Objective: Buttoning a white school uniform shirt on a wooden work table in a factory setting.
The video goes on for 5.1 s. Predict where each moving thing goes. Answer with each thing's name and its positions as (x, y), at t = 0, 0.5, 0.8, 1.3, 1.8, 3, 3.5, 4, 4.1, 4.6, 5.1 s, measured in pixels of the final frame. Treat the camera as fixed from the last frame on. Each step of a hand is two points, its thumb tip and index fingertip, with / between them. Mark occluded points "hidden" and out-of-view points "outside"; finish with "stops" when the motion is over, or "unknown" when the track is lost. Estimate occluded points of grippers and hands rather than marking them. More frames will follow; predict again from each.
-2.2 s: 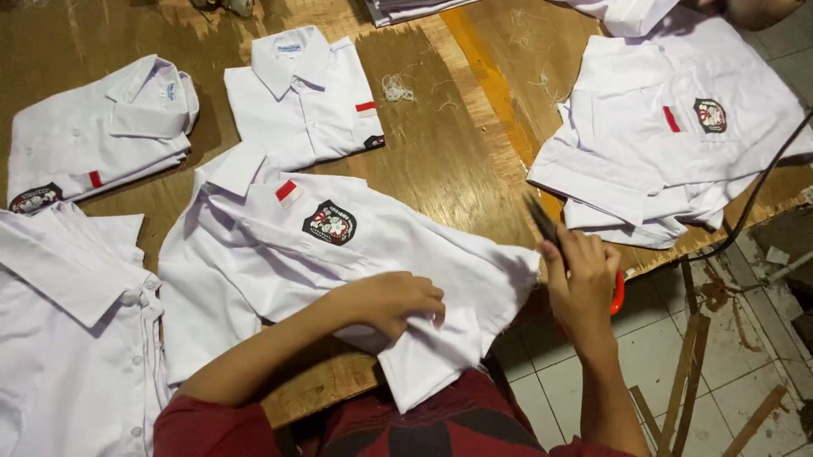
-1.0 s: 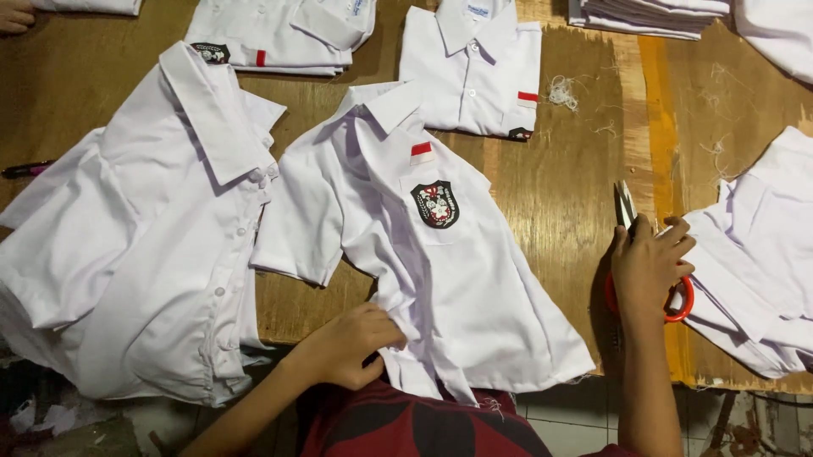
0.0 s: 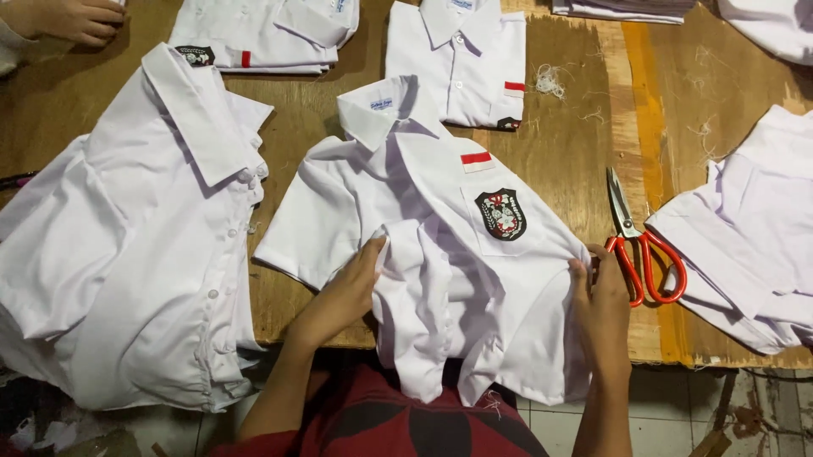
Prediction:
white short-sleeved uniform shirt with badge: (451, 248) (419, 251) (416, 255) (427, 256) (433, 251) (455, 248) (444, 250) (441, 250) (442, 250) (448, 248) (457, 245)
left hand: (376, 276)/(385, 239) (356, 358)/(348, 332) (357, 209)/(348, 187) (389, 129)/(362, 81) (365, 106)/(342, 70) (528, 119)/(532, 105) (515, 224)/(533, 183) (383, 136)/(370, 138) (388, 137)/(384, 124) (411, 121)/(405, 114) (355, 124)/(337, 123)
right hand: (575, 261)/(591, 249) (415, 354)/(406, 316) (473, 224)/(459, 208) (495, 186)/(503, 190) (677, 167)/(685, 166) (651, 217)/(663, 188) (591, 193)/(606, 172) (516, 218)/(512, 202) (496, 164)/(492, 144) (489, 137)/(504, 117) (515, 117)/(530, 96)

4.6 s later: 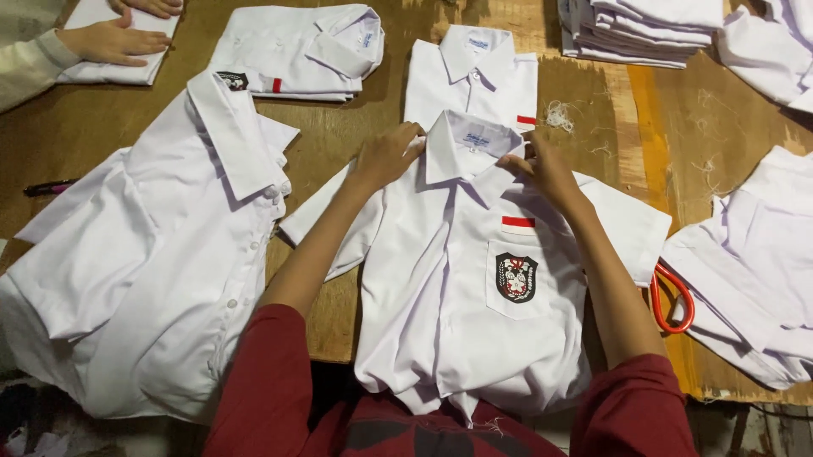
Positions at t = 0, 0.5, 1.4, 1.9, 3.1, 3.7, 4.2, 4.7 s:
left hand: (425, 145)/(419, 138) (373, 144)/(355, 143) (356, 173)/(361, 150) (374, 175)/(386, 153) (459, 114)/(449, 133) (457, 112)/(457, 123) (456, 117)/(457, 129) (455, 115)/(454, 135)
right hand: (497, 162)/(512, 144) (522, 144)/(537, 126) (410, 259)/(402, 230) (342, 299)/(328, 256) (534, 124)/(523, 134) (514, 123)/(524, 138) (526, 130)/(524, 137) (525, 120)/(521, 126)

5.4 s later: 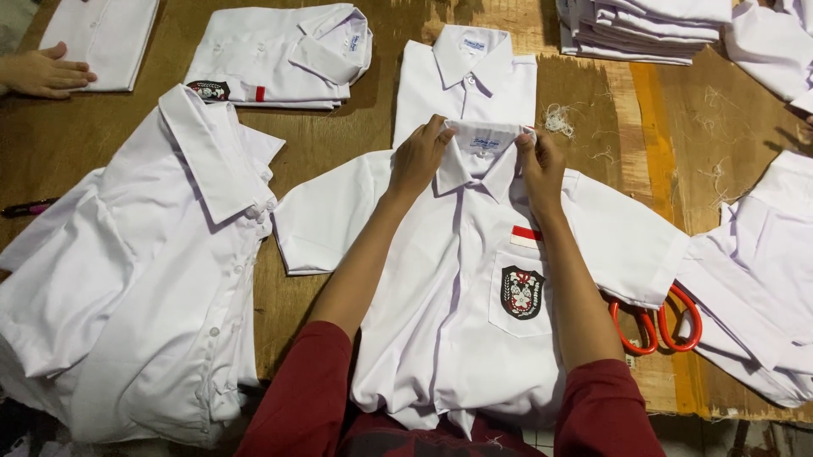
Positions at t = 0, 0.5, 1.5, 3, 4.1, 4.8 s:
left hand: (451, 129)/(445, 128) (453, 125)/(442, 123) (447, 128)/(444, 145) (455, 139)/(459, 143) (510, 136)/(504, 137) (516, 134)/(512, 131)
right hand: (524, 134)/(521, 132) (516, 135)/(521, 140) (534, 129)/(520, 157) (447, 176)/(461, 185) (532, 143)/(523, 143) (522, 137)/(515, 139)

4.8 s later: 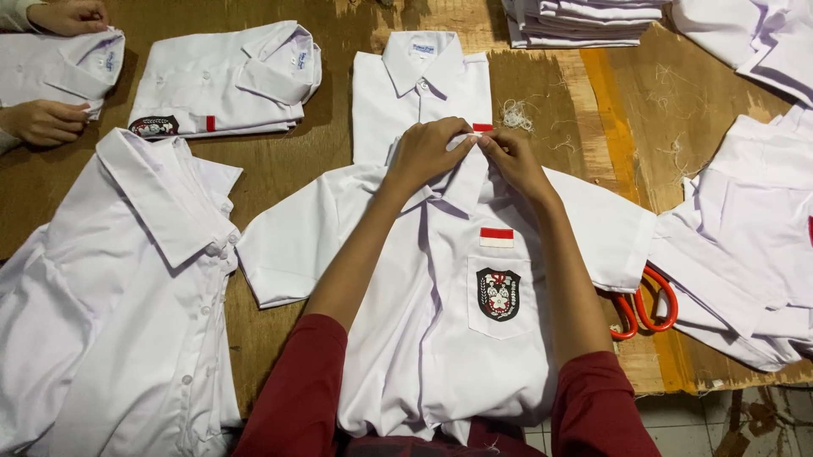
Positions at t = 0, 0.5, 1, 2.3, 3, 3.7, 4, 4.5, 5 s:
left hand: (471, 138)/(468, 134) (471, 135)/(466, 138) (450, 127)/(445, 129) (399, 154)/(395, 153) (389, 213)/(381, 180) (378, 167)/(372, 162) (368, 167)/(360, 174) (340, 185)/(326, 195) (375, 191)/(378, 164)
right hand: (480, 138)/(475, 140) (476, 136)/(473, 148) (482, 132)/(479, 147) (465, 144)/(469, 147) (404, 150)/(413, 143) (409, 137)/(419, 141) (411, 136)/(421, 143) (409, 135)/(421, 143) (403, 137)/(416, 145)

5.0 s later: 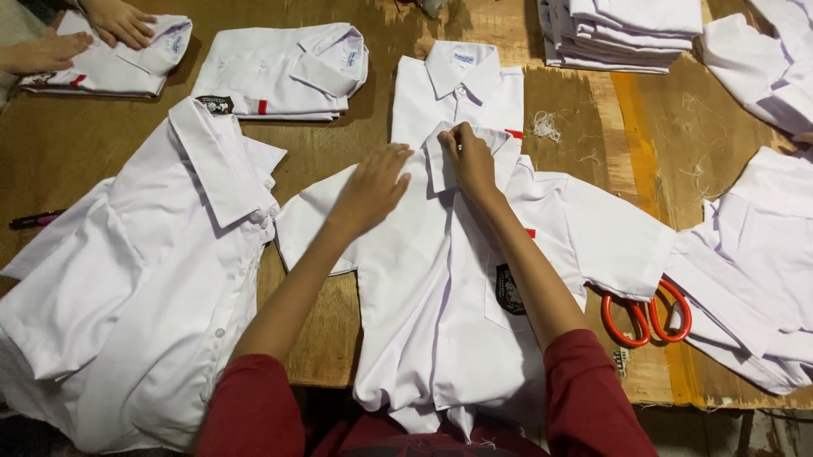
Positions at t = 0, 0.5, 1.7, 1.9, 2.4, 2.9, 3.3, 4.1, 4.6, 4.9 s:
left hand: (410, 176)/(415, 153) (404, 187)/(408, 159) (403, 180)/(413, 155) (403, 177)/(413, 155) (418, 180)/(426, 152) (388, 153)/(373, 157) (378, 214)/(356, 215) (367, 250)/(347, 241) (447, 255)/(454, 253) (463, 204)/(484, 184)
right hand: (440, 132)/(450, 141) (441, 131)/(454, 134) (427, 231)/(419, 202) (452, 237)/(439, 219) (552, 192)/(582, 177) (570, 189)/(595, 180) (581, 241)/(600, 266) (593, 278)/(617, 274) (446, 335)/(463, 302) (422, 347)/(441, 347)

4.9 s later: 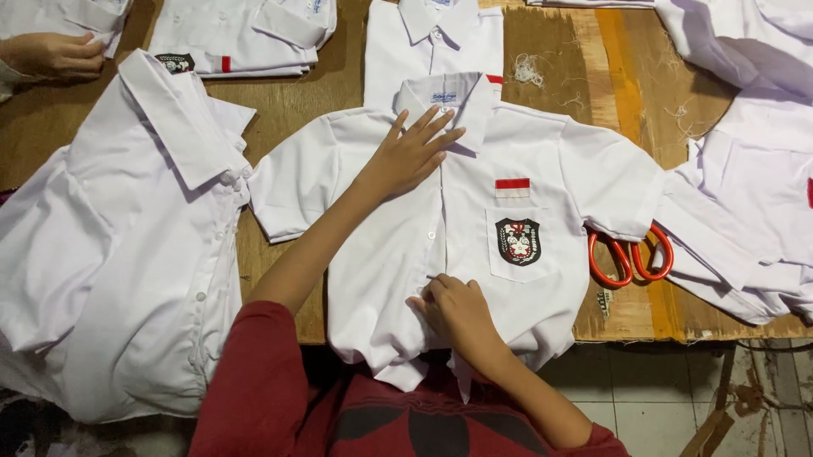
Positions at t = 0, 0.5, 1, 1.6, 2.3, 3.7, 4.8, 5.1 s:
left hand: (443, 154)/(463, 131) (435, 142)/(455, 117) (436, 143)/(456, 117) (427, 196)/(425, 189) (439, 186)/(439, 181) (439, 186)/(428, 165) stops
right hand: (409, 301)/(428, 300) (439, 320)/(450, 306) (453, 349)/(452, 339) (446, 202)/(454, 195) (445, 187)/(456, 193) (453, 183)/(453, 185) (448, 189)/(449, 190) (444, 191)/(447, 190)

